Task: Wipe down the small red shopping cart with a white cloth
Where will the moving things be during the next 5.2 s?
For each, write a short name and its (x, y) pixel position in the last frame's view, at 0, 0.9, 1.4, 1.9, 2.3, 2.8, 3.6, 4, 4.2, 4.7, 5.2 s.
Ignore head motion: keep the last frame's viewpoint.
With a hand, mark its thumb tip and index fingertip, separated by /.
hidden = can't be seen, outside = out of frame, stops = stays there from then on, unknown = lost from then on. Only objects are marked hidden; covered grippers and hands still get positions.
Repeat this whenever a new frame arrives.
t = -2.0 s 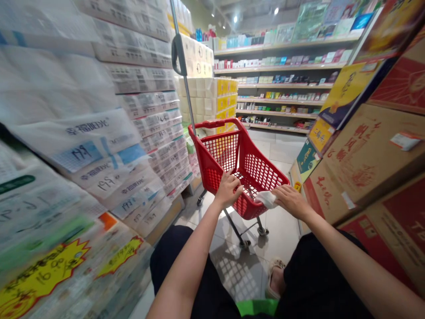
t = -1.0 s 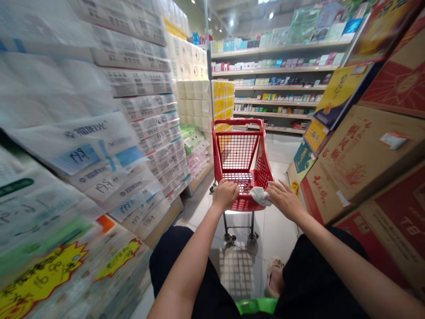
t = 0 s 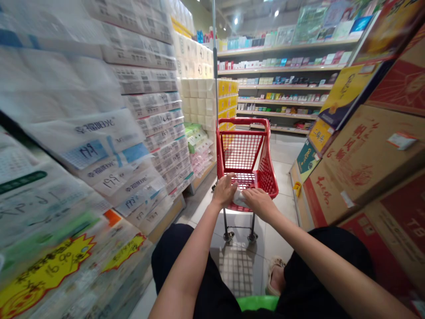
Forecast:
small red shopping cart: (244, 166) (242, 164) (244, 163) (243, 161) (247, 164) (249, 164) (250, 162) (251, 161) (250, 161) (256, 165) (262, 167)
white cloth: (240, 198) (237, 194) (246, 193) (250, 177) (246, 192) (254, 180) (238, 183) (255, 172) (254, 172) (243, 182) (276, 172)
left hand: (237, 183)/(237, 178) (235, 183)/(236, 177) (239, 183)/(233, 186) (245, 194)/(234, 187) (240, 191)/(234, 189) (234, 181)/(229, 188) (237, 189)/(230, 187) (239, 192)/(230, 184) (237, 190)/(230, 187) stops
right hand: (243, 199)/(245, 198) (241, 197)/(240, 197) (251, 191)/(247, 187) (258, 174)/(252, 171) (244, 200)/(242, 195) (255, 183)/(251, 180) (236, 190)/(233, 182) (252, 177)/(250, 173) (250, 175)/(249, 172) (241, 185)/(239, 180) (272, 177)/(269, 170)

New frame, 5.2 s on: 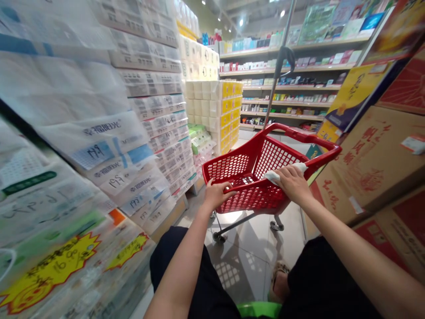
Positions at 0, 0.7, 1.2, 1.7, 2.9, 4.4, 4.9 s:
small red shopping cart: (266, 169) (266, 167) (270, 165) (271, 169) (251, 168) stops
white cloth: (280, 175) (247, 184) (260, 181) (250, 197) (260, 192) (271, 196) (251, 197)
left hand: (236, 192)/(231, 190) (231, 195)/(227, 190) (241, 199)/(237, 193) (240, 206)/(239, 185) (240, 200)/(234, 194) (245, 199)/(245, 195) (243, 200)/(244, 194)
right hand: (276, 180)/(272, 173) (249, 190)/(243, 179) (251, 183)/(254, 184) (244, 201)/(245, 202) (259, 205)/(254, 195) (267, 200)/(268, 198) (253, 200)/(254, 199)

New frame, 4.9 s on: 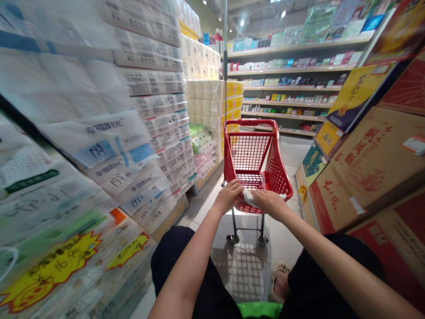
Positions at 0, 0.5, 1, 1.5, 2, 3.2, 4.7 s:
small red shopping cart: (254, 167) (253, 168) (251, 168) (250, 169) (246, 169) (239, 170) (238, 169)
white cloth: (252, 197) (282, 192) (253, 198) (255, 203) (260, 201) (266, 191) (254, 183)
left hand: (244, 200)/(245, 193) (248, 202)/(248, 192) (247, 201)/(248, 186) (246, 206)/(247, 187) (252, 206)/(250, 188) (243, 196)/(251, 176) (238, 192)/(242, 171)
right hand: (254, 200)/(256, 199) (281, 200)/(278, 195) (247, 203)/(249, 199) (248, 207)/(252, 206) (250, 205)/(254, 203) (250, 188)/(254, 187) (239, 181)/(242, 177)

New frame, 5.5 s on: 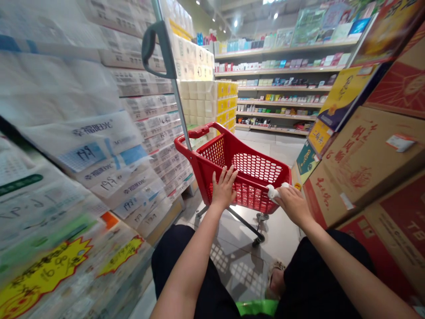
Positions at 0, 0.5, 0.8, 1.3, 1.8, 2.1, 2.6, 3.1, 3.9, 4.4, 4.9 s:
white cloth: (276, 192) (255, 184) (246, 181) (250, 185) (252, 183) (248, 182) (229, 177) (227, 175) (213, 171) (198, 164) (227, 175)
left hand: (233, 190)/(239, 171) (234, 190)/(236, 170) (233, 191)/(235, 169) (242, 185)/(250, 172) (263, 188)/(261, 182) (251, 185)/(251, 181) (248, 183)/(242, 178) (235, 182)/(237, 175) (218, 175)/(223, 171) (211, 173)/(213, 168) (236, 179)/(237, 177)
right hand: (274, 197)/(276, 194) (249, 185)/(252, 183) (236, 181)/(238, 177) (250, 185)/(248, 174) (267, 178)/(264, 174) (260, 184)/(260, 177) (254, 190)/(254, 185) (257, 190)/(263, 189) (258, 190)/(264, 189) (257, 190)/(263, 190) (263, 192)/(266, 189)

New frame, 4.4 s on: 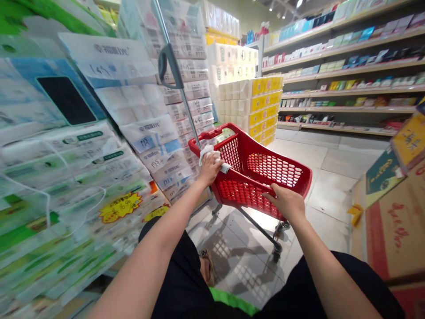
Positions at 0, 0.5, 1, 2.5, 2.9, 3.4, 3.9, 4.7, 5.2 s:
small red shopping cart: (247, 169) (250, 169) (253, 165) (268, 165) (274, 165) (273, 162) stops
white cloth: (211, 158) (237, 172) (246, 171) (257, 180) (259, 185) (247, 179) (255, 183) (256, 184) (258, 187)
left hand: (221, 167)/(225, 163) (245, 177)/(248, 175) (259, 179)/(262, 175) (267, 196)/(269, 189) (264, 199)/(268, 192) (256, 190)/(257, 185) (264, 193)/(267, 189) (271, 194)/(269, 190) (273, 195)/(274, 191)
right hand: (265, 193)/(274, 194) (272, 196)/(278, 194) (276, 195)/(281, 195) (274, 198)/(278, 196) (278, 201)/(277, 197) (274, 195)/(279, 193) (276, 197)/(282, 195) (278, 196)/(282, 194) (281, 197)/(283, 195)

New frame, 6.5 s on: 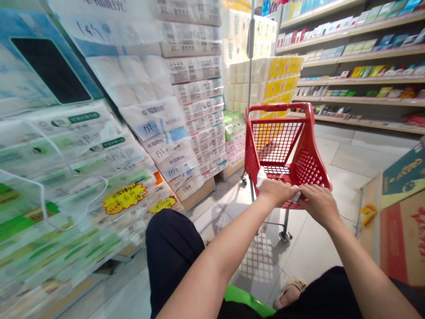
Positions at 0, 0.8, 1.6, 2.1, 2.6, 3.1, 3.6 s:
small red shopping cart: (284, 157) (283, 157) (285, 157) (284, 157) (284, 158) (290, 159) (297, 161)
white cloth: (271, 184) (262, 178) (271, 183) (263, 179) (260, 168) (269, 168) (275, 163)
left hand: (301, 191)/(285, 190) (281, 193)/(272, 187) (296, 198)/(288, 191) (268, 191)/(277, 189) (260, 176)/(270, 174) (275, 177)/(281, 175) (280, 171)/(287, 169)
right hand: (298, 198)/(297, 192) (290, 196)/(297, 195) (296, 198)/(298, 193) (293, 199)/(301, 198) (297, 198)/(307, 197) (285, 195)/(291, 188) (298, 197)/(310, 204)

